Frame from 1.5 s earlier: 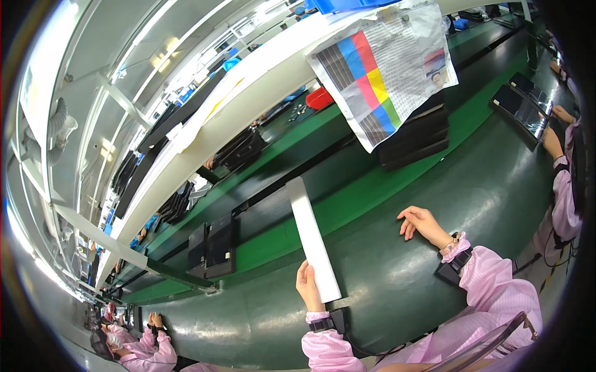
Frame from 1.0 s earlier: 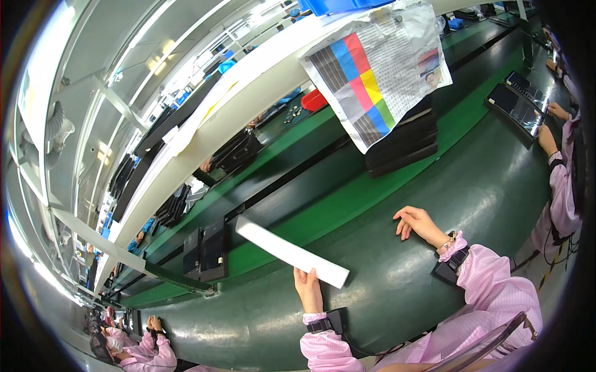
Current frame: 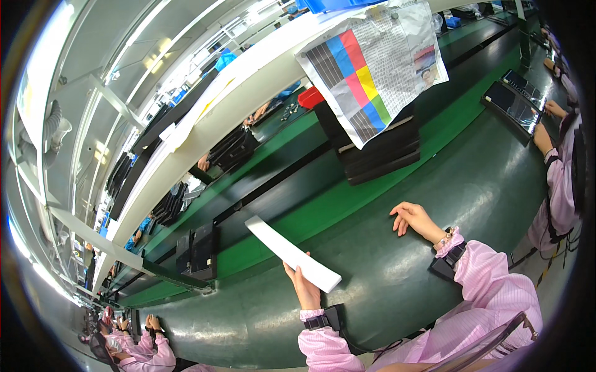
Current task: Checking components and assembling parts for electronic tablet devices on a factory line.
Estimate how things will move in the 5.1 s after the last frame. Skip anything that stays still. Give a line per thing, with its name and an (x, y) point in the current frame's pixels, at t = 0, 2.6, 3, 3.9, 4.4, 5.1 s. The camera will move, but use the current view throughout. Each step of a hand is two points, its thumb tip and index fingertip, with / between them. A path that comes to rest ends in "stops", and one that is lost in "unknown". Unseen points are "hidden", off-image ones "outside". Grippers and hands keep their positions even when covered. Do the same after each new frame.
white foam strip: (292, 255) (310, 240) (259, 278) (234, 237) (284, 205) (272, 213)
left hand: (299, 270)/(285, 259) (321, 275)/(327, 268) (279, 279)/(269, 277) (295, 270)/(273, 269) (312, 267)/(292, 260) (307, 269)/(297, 260)

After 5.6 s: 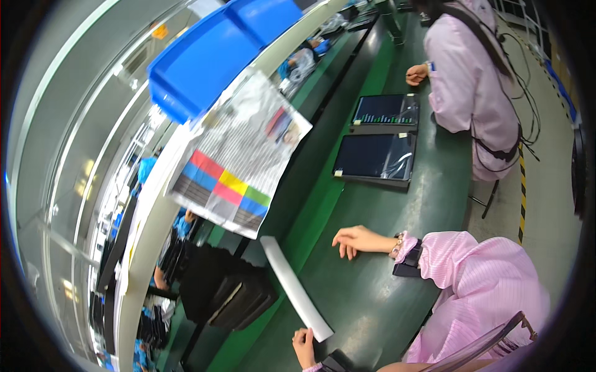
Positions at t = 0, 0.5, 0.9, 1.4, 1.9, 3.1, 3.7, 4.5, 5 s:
white foam strip: (295, 291) (295, 291) (295, 291) (295, 291) (295, 291) (276, 311) (298, 354) stops
black tablet with protective film: (374, 156) (375, 159) (369, 164) (356, 204) (356, 208) (348, 327) (348, 327) (350, 326) (343, 336)
black tablet with protective film: (385, 111) (387, 112) (388, 116) (405, 159) (406, 166) (390, 250) stops
flat black tray: (380, 130) (382, 132) (379, 137) (382, 181) (382, 186) (360, 294) stops
left hand: (310, 334)/(310, 337) (306, 333)/(308, 335) (308, 331)/(311, 331) (298, 332)/(305, 332) (349, 257)/(327, 251) (285, 342)/(267, 332) (332, 368)/(305, 364) (355, 362)/(327, 357) (322, 370)/(318, 362)
right hand: (341, 241)/(337, 248) (417, 142)/(417, 141) (412, 150)/(413, 150) (408, 221)/(407, 215) (435, 148)/(430, 147) (375, 278)/(363, 260) (384, 278)/(372, 261) (382, 321)/(367, 300) (376, 336)/(360, 310)

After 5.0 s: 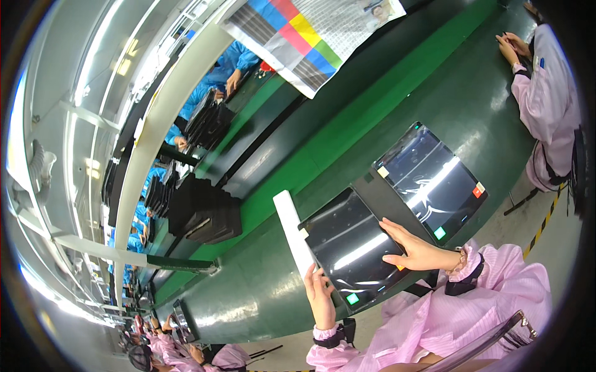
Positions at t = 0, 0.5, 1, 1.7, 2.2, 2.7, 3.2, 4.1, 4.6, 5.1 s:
black tablet with protective film: (352, 248) (350, 242) (382, 229) (357, 167) (368, 98) (337, 77) (345, 68) (351, 76) (390, 160) (389, 150)
left hand: (318, 279)/(316, 267) (318, 272)/(325, 258) (336, 261)/(344, 244) (315, 225)/(323, 195) (331, 143)/(329, 119) (357, 150)/(353, 146) (356, 144)/(354, 136) (366, 153)/(352, 142) (361, 176)/(354, 162) (385, 228)/(368, 201)
right hand: (387, 265)/(383, 227) (391, 227)/(383, 196) (408, 164)/(402, 147) (434, 129)/(400, 145) (421, 49)/(392, 56) (388, 32)/(368, 55) (387, 30)/(368, 51) (402, 40)/(381, 63) (450, 120)/(427, 141) (473, 116)/(442, 142)

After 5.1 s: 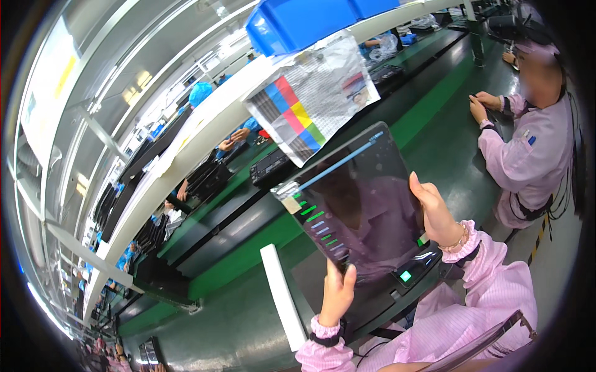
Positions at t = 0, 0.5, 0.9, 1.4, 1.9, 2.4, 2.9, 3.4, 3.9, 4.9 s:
white foam strip: (282, 298) (282, 298) (282, 298) (282, 298) (282, 298) (282, 298) (282, 298) (282, 287) (285, 293) (356, 252)
black tablet with protective film: (356, 206) (341, 195) (340, 196) (344, 195) (341, 195) (341, 194) (334, 262) (342, 270) (327, 262) (327, 262)
left hand: (353, 268)/(339, 248) (358, 280)/(349, 270) (356, 279)/(349, 273) unknown
right hand: (415, 173)/(393, 196) (414, 167)/(393, 196) (414, 169)/(389, 194) (413, 170)/(387, 194) (415, 168)/(388, 191) (413, 165)/(383, 174) (367, 227)/(360, 245) (349, 239)/(348, 253) (385, 321)/(370, 290) (401, 297)/(391, 262)

